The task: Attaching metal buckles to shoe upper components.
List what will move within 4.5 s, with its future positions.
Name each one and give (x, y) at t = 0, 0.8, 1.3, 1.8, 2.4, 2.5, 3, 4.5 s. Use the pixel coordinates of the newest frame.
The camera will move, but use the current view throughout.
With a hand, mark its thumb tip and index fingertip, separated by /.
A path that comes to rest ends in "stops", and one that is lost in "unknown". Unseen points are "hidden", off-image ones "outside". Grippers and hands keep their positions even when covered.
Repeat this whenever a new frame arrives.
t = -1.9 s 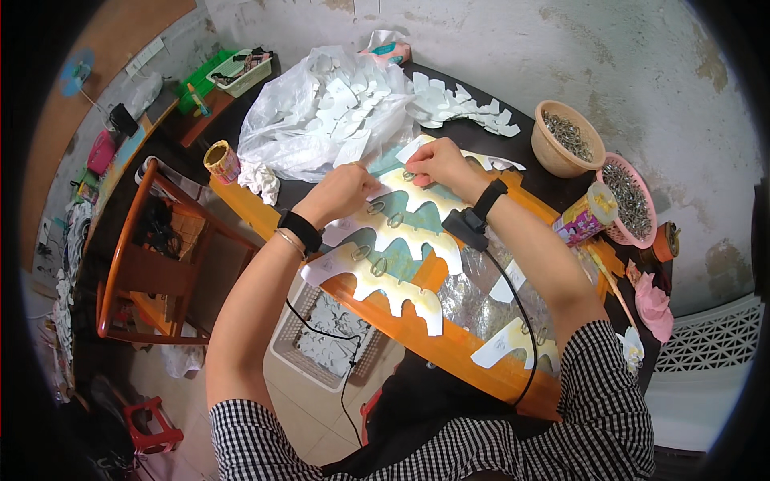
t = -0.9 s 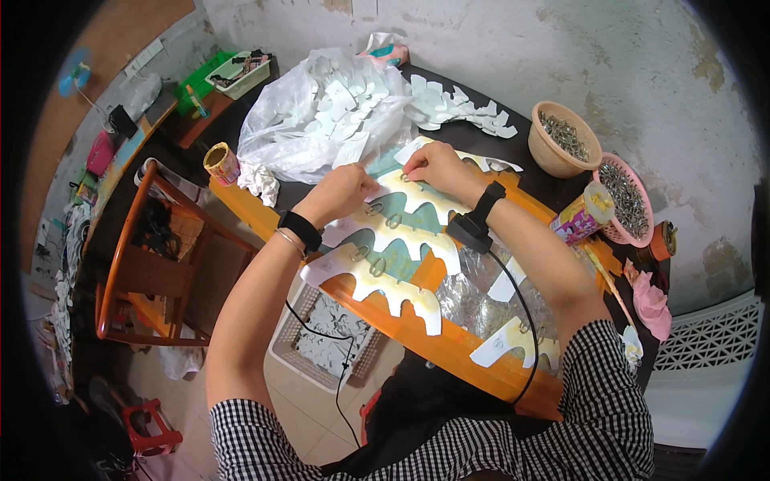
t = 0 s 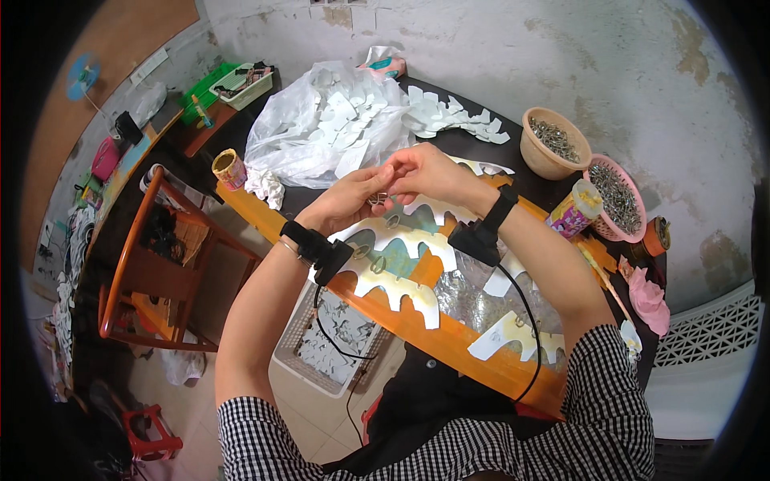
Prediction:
white and yellow shoe upper piece: (467, 162) (467, 162) (467, 162) (467, 162) (467, 162) (467, 162) (467, 162) (448, 161)
oval metal buckle: hidden (402, 175) (422, 179) (423, 175) (414, 172) (410, 176) (420, 187) hidden
left hand: (388, 165)/(402, 185) (394, 172)/(405, 185) (410, 175)/(414, 189) (405, 195)/(409, 195) (408, 176)/(414, 187) (409, 175)/(415, 187) (395, 209)/(405, 208) (398, 189)/(409, 191)
right hand: (388, 189)/(383, 185) (411, 169)/(406, 166) (411, 170)/(402, 157) (421, 170)/(419, 170) (416, 166)/(406, 165) (412, 171)/(404, 169) (421, 183)/(423, 182) (481, 149)/(496, 150)

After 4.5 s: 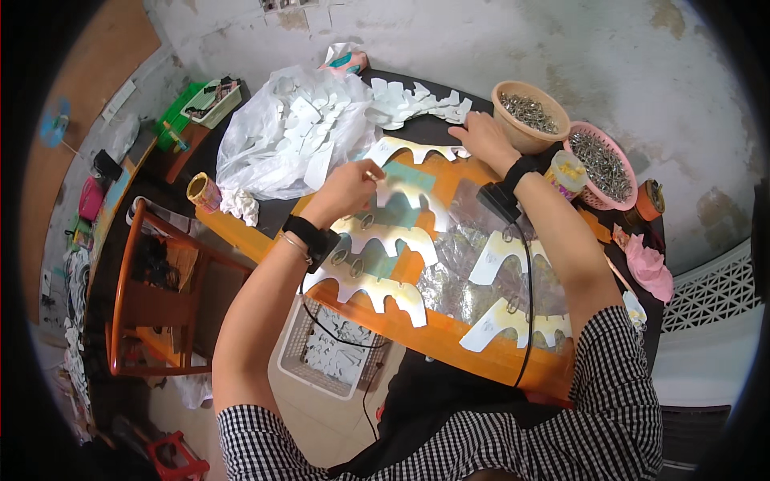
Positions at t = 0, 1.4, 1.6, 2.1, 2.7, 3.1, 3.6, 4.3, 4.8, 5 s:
white and yellow shoe upper piece: (420, 149) (433, 145) (480, 160) (480, 160) (431, 147) (437, 154) (424, 156) stops
oval metal buckle: hidden hidden (382, 173) (375, 186) (416, 106) (433, 121) (410, 143) stops
small bunch of metal buckles: hidden (373, 165) (379, 177) (369, 188) hidden hidden hidden hidden hidden hidden
left hand: (369, 186)/(382, 187) (391, 139)/(396, 142) (392, 128)/(411, 156) (369, 119)/(400, 170) (384, 141)/(390, 142) (385, 168)/(400, 166) (381, 175)/(400, 167) (385, 169)/(396, 165) (390, 164)/(410, 147) (393, 165)/(409, 155)
right hand: (452, 132)/(468, 130) (463, 137)/(465, 134) (398, 159)/(398, 157) (379, 180)/(376, 174) (416, 105)/(420, 104) (431, 126)/(437, 123) (409, 143)/(403, 139) (414, 146)/(410, 139) stops

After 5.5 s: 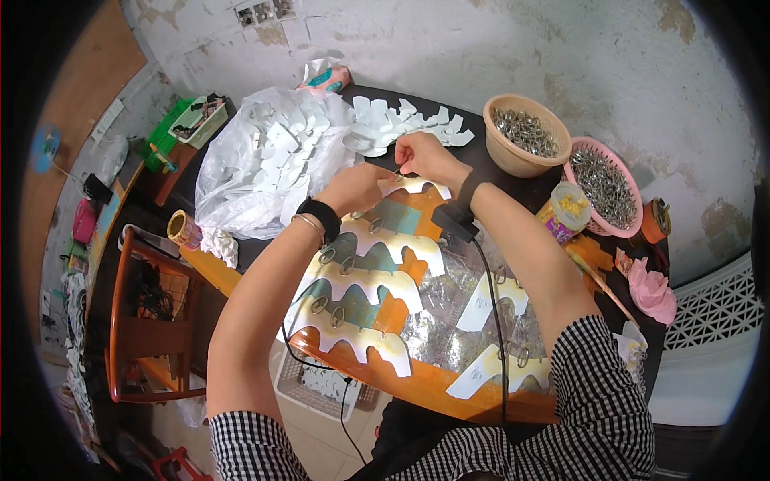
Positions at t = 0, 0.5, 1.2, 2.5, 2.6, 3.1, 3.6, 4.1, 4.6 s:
white and yellow shoe upper piece: (414, 183) (410, 182) (407, 184) (427, 188) stops
oval metal buckle: hidden hidden hidden (417, 162) (416, 169) (418, 181) stops
left hand: (374, 189)/(392, 180) (370, 185)/(378, 182) (370, 193)/(379, 191) (407, 208)/(410, 201) (406, 214)/(412, 205) (404, 222)/(410, 212) (402, 220)/(411, 211) (402, 223)/(412, 210) (397, 208)/(401, 198)
right hand: (403, 170)/(401, 164) (425, 169)/(417, 158) (421, 192)/(421, 183) (418, 167)/(418, 161) (419, 171)/(417, 167) (418, 180)/(414, 168) (416, 181)/(415, 173) (418, 181)/(413, 175) (423, 176)/(412, 173)

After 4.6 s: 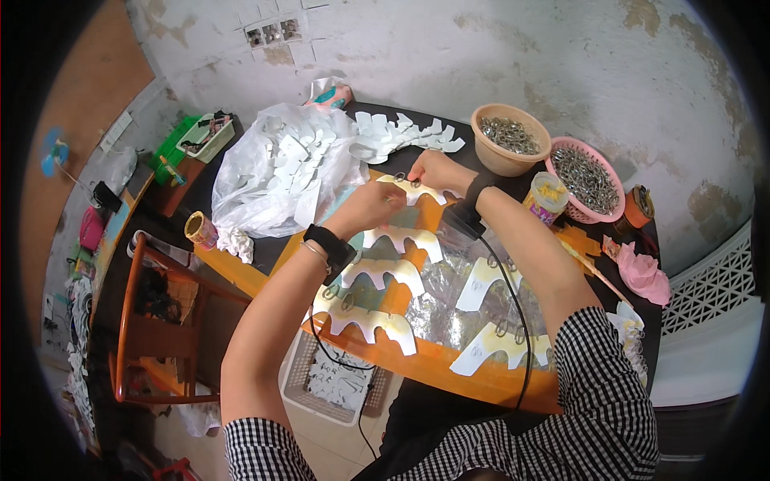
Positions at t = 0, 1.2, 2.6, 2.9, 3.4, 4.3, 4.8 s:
handful of metal buckles: hidden hidden hidden hidden (509, 142) (562, 123) (543, 366)
left hand: (400, 206)/(403, 199) (350, 219)/(372, 218) (464, 367)/(465, 350) (468, 365)/(472, 352) (473, 361)/(477, 346) (471, 325)/(490, 310) (534, 327)/(562, 336)
right hand: (422, 181)/(413, 178) (453, 139)/(438, 147) (569, 125)/(566, 117) (522, 151)/(507, 132) (520, 153)/(511, 146) (565, 130)/(554, 123) (553, 380)/(543, 373)

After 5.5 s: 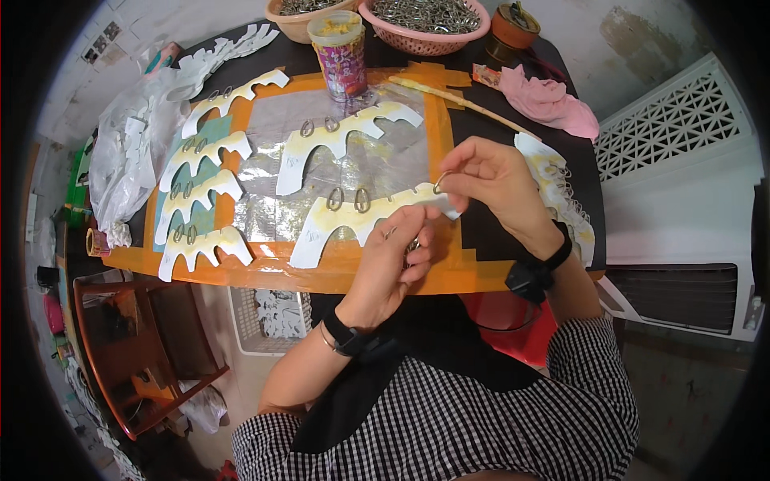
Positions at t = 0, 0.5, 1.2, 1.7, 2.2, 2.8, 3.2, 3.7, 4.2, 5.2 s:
handful of metal buckles: (414, 244) (390, 257) hidden hidden hidden (356, 235) (368, 243) (377, 242) hidden hidden
oval metal buckle: (442, 183) (420, 231) (408, 207) (396, 195) stops
oval metal buckle: hidden hidden hidden hidden hidden hidden hidden hidden (424, 160) (418, 181)
left hand: (414, 207)/(435, 213) (418, 235)/(425, 248) (396, 235)/(398, 233) (397, 250)/(402, 228) (394, 242)/(396, 221) (383, 215)/(385, 194) (366, 211)/(379, 192) (367, 199)/(403, 221) (428, 234)/(437, 216) (400, 199)/(404, 212)
right hand: (445, 186)/(437, 174) (436, 240)/(429, 228) (410, 204)/(406, 200) (392, 193)/(393, 187) (391, 191)/(393, 183) (394, 188)/(395, 183) (396, 200)/(396, 198) (393, 225)/(391, 222) (423, 143)/(421, 145) (431, 200)/(417, 191)

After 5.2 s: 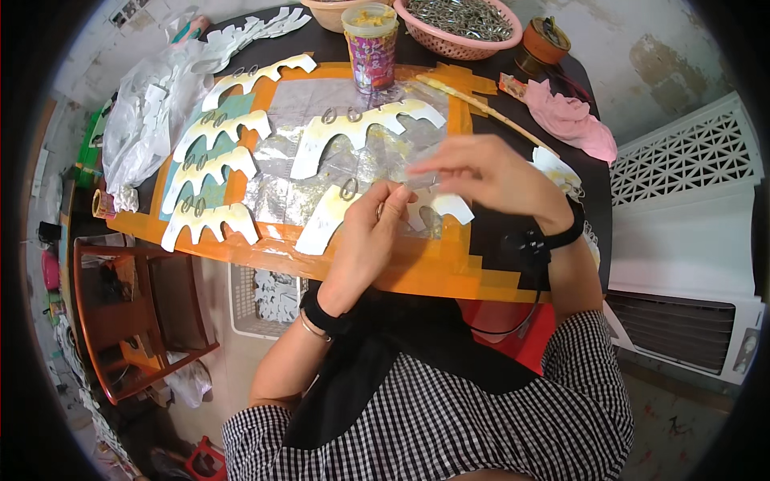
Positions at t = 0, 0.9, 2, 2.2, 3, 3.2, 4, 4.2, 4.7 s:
handful of metal buckles: hidden hidden hidden hidden hidden (396, 193) (390, 216) (386, 208) (377, 191)
left hand: (411, 197)/(413, 210) (433, 249)/(443, 213) (420, 227)/(427, 202) (420, 229)/(424, 201) (418, 218)/(422, 189) (420, 193)/(424, 170) (388, 166)/(425, 193) (383, 169)/(411, 202) (374, 163)/(393, 177)
right hand: (441, 201)/(428, 191) (428, 185)/(423, 179) (437, 182)/(428, 175) (440, 182)/(436, 175) (445, 177)/(438, 171) (446, 169)/(442, 160) (404, 201)/(405, 200) (400, 180)/(406, 181) (400, 172)/(393, 165)

